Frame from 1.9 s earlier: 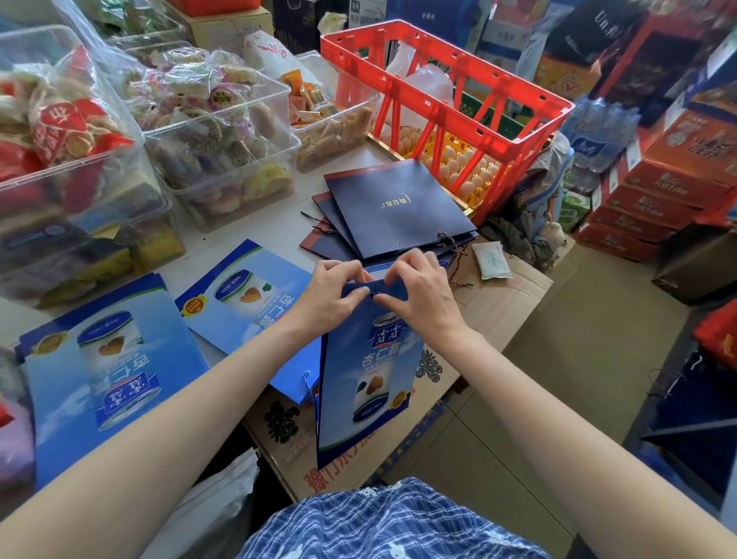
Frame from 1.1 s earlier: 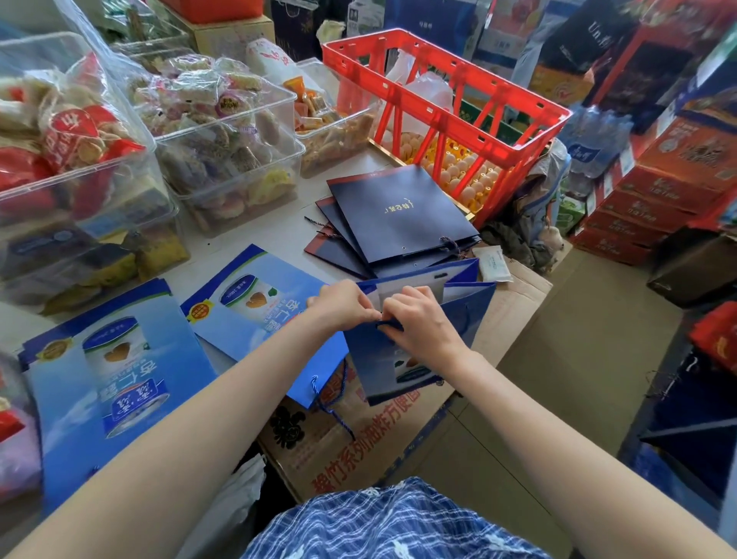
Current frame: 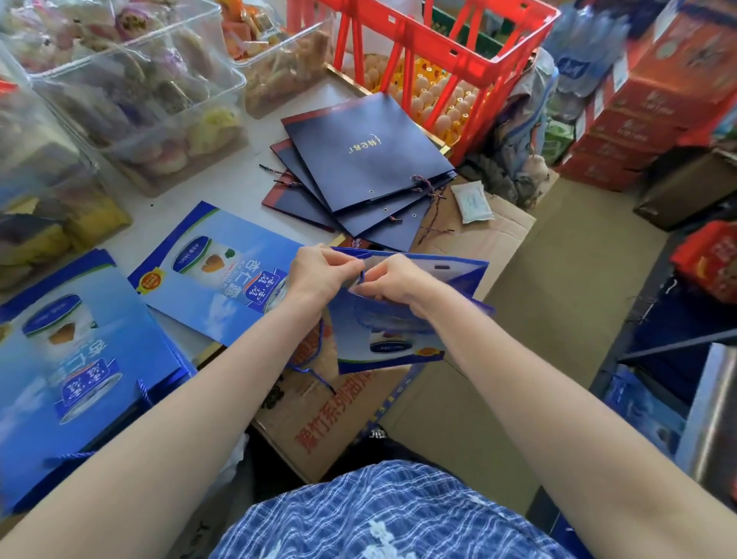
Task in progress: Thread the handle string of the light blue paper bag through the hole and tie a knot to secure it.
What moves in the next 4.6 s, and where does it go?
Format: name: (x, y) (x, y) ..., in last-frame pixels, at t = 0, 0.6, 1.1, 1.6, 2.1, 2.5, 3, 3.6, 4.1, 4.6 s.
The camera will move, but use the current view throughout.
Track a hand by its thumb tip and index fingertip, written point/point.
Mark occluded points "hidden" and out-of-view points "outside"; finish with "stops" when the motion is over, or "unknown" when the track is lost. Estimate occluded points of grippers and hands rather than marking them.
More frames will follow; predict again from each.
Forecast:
light blue paper bag with rope handles: (397, 313) (389, 341) (393, 334) (407, 298) (367, 301) (344, 304) (346, 301) (340, 331) (346, 328) (348, 334)
left hand: (363, 265)/(364, 264) (318, 312)/(334, 304) (376, 240)/(393, 229) (399, 276)/(390, 245) (335, 277)/(342, 252) (286, 297)/(306, 257) (310, 271)/(308, 261) (311, 293)/(353, 253) (331, 292)/(373, 251) (368, 274)/(386, 256)
right hand: (351, 289)/(359, 297) (407, 331)/(426, 327) (432, 251)/(436, 264) (407, 290)/(405, 282) (466, 246)/(461, 225) (459, 193)/(439, 173) (394, 250)/(390, 243) (375, 261)/(373, 261) (375, 260)/(372, 234) (382, 274)/(379, 253)

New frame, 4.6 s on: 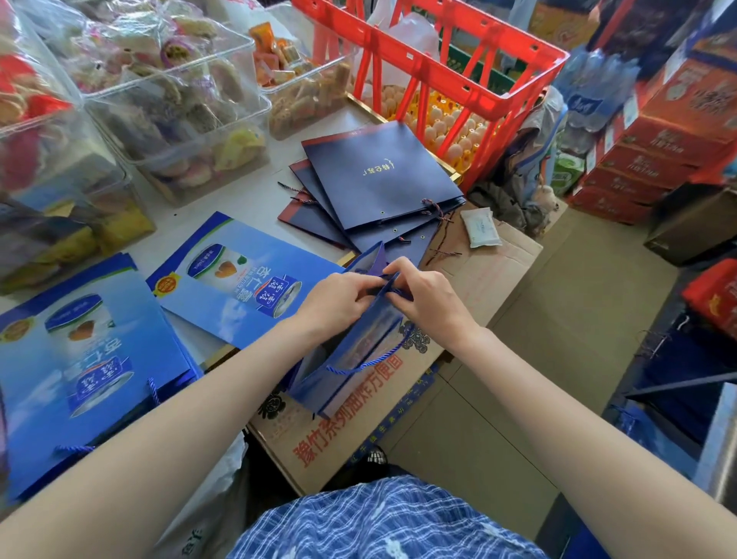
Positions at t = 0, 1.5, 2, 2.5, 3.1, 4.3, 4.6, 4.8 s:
light blue paper bag with rope handles: (351, 346) (344, 340) (328, 333) (335, 348) (340, 351) (343, 356) stops
left hand: (374, 290)/(392, 273) (372, 286)/(377, 258) (302, 276)/(310, 265) (350, 292)/(360, 272) (350, 287)/(352, 266) (366, 284)/(361, 270) (359, 283)/(355, 277) (361, 285)/(355, 280)
right hand: (388, 290)/(386, 270) (382, 296)/(381, 267) (409, 299)/(406, 247) (356, 285)/(360, 275) (379, 284)/(371, 279) (373, 283)/(366, 283) (373, 276)/(366, 277) (372, 278)/(373, 266)

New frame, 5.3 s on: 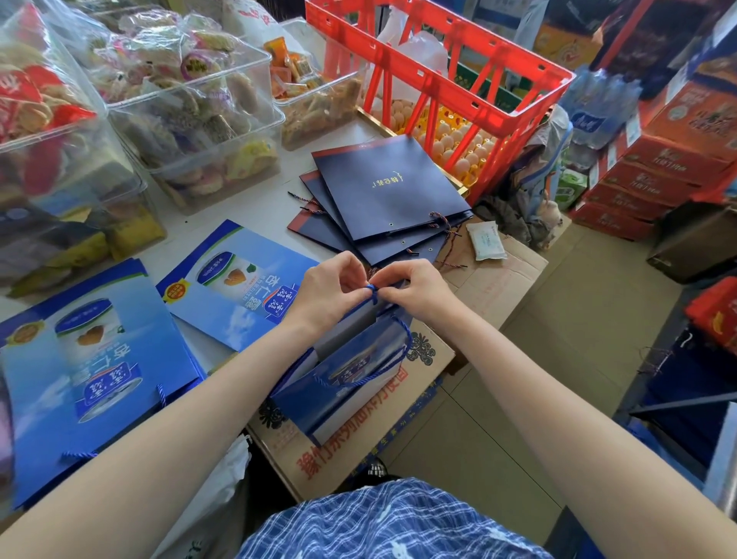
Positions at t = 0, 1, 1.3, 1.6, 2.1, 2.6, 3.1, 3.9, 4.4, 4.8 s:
light blue paper bag with rope handles: (346, 369) (339, 363) (339, 360) (338, 357) (336, 353) (333, 355) (348, 363) (339, 357) (335, 351) (340, 356)
left hand: (373, 292)/(365, 283) (357, 284)/(355, 269) (357, 279)/(348, 260) (357, 278)/(356, 260) (364, 280)/(355, 262) (353, 271)/(364, 267) (365, 300)/(367, 313) (339, 275)/(350, 287) (335, 256)/(331, 256) (366, 298)/(362, 305)
right hand: (378, 291)/(367, 284) (373, 285)/(361, 284) (372, 285)/(360, 282) (375, 284)/(363, 285) (373, 285)/(361, 280) (366, 293)/(361, 279) (385, 295)/(375, 286) (398, 288)/(382, 289) (396, 300)/(392, 296) (389, 295)/(393, 295)

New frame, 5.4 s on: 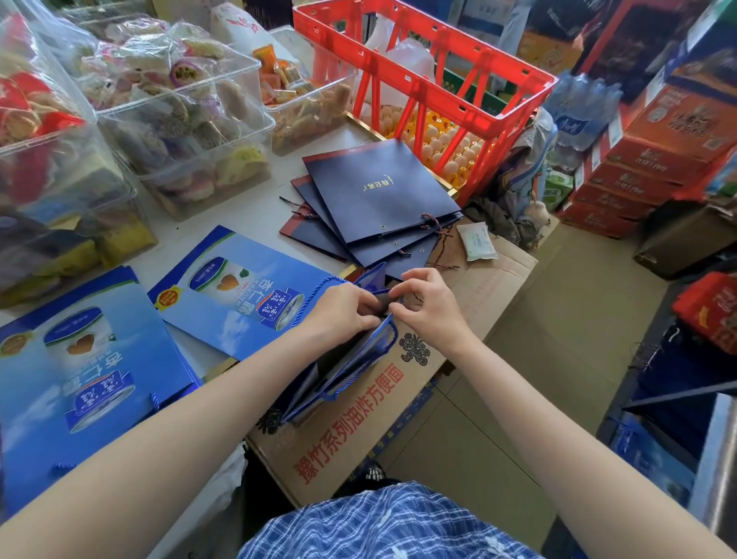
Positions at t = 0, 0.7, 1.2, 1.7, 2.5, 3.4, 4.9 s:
light blue paper bag with rope handles: (342, 355) (336, 344) (335, 346) (330, 343) (327, 349) (320, 344) (320, 349)
left hand: (377, 319)/(385, 304) (365, 289)/(376, 306) (373, 299)/(373, 301) (360, 295)/(356, 295) (343, 281)/(337, 283) (341, 289)/(333, 290) (344, 295)/(335, 285)
right hand: (392, 302)/(389, 297) (378, 291)/(375, 284) (374, 300)/(366, 292) (367, 288)/(363, 285) (355, 286)/(350, 287) (344, 284)/(347, 282) (353, 291)/(345, 291)

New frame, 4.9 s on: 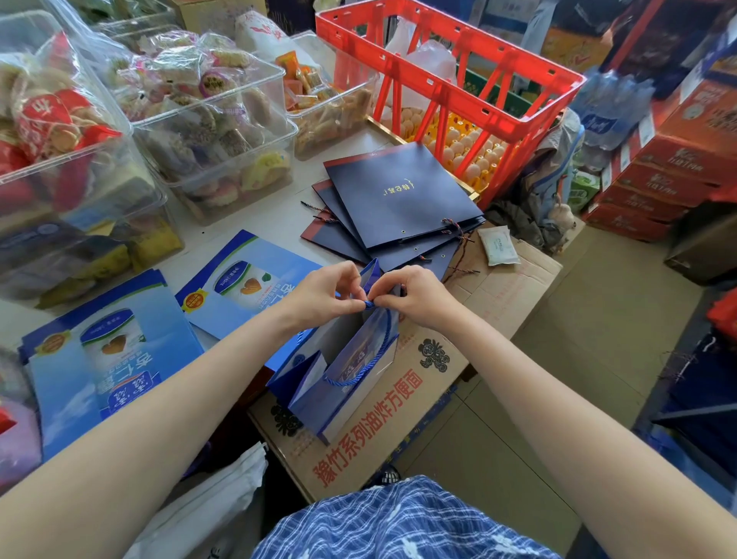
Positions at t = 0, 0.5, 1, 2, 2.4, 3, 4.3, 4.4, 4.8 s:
left hand: (366, 303)/(358, 294) (369, 304)/(361, 293) (371, 296)/(369, 291) (368, 288)/(364, 289) (361, 292)/(362, 295) (362, 307)/(361, 296) (293, 326)/(311, 297) (283, 327)/(304, 298) (302, 339)/(303, 333)
right hand: (375, 300)/(368, 299) (377, 299)/(365, 297) (361, 308)/(369, 290) (391, 305)/(395, 303) (386, 307)/(389, 311) (401, 304)/(404, 306) (343, 349)/(333, 312) (344, 349)/(332, 309) (315, 346)/(310, 351)

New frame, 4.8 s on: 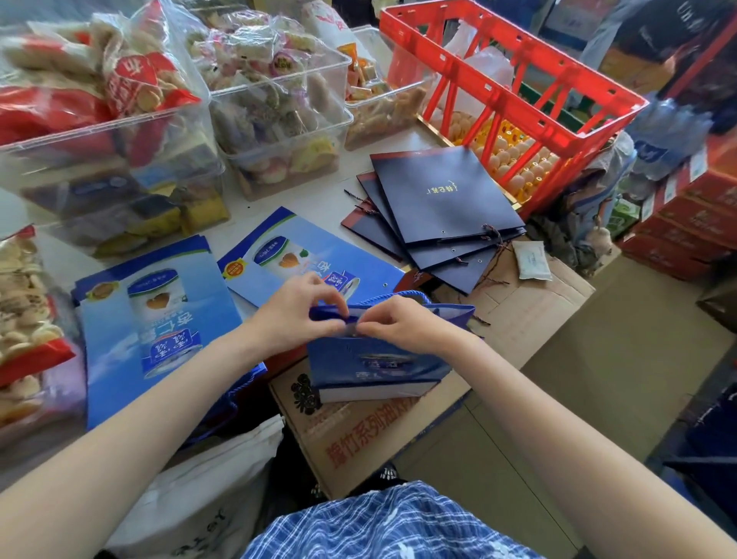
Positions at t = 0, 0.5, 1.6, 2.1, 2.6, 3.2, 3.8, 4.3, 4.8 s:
left hand: (347, 318)/(349, 312) (340, 336)/(351, 301) (357, 295)/(357, 316) (355, 309)/(351, 313) (350, 311)/(345, 307) (343, 309)/(340, 305) (349, 309)/(339, 287) (352, 318)/(357, 312) (342, 311)/(359, 301)
right hand: (357, 327)/(350, 332) (337, 346)/(332, 346) (370, 298)/(368, 297) (359, 313)/(350, 311) (354, 311)/(349, 308) (355, 314)/(349, 309) (356, 309)/(349, 309) (355, 318)/(347, 306) (350, 311)/(350, 293)

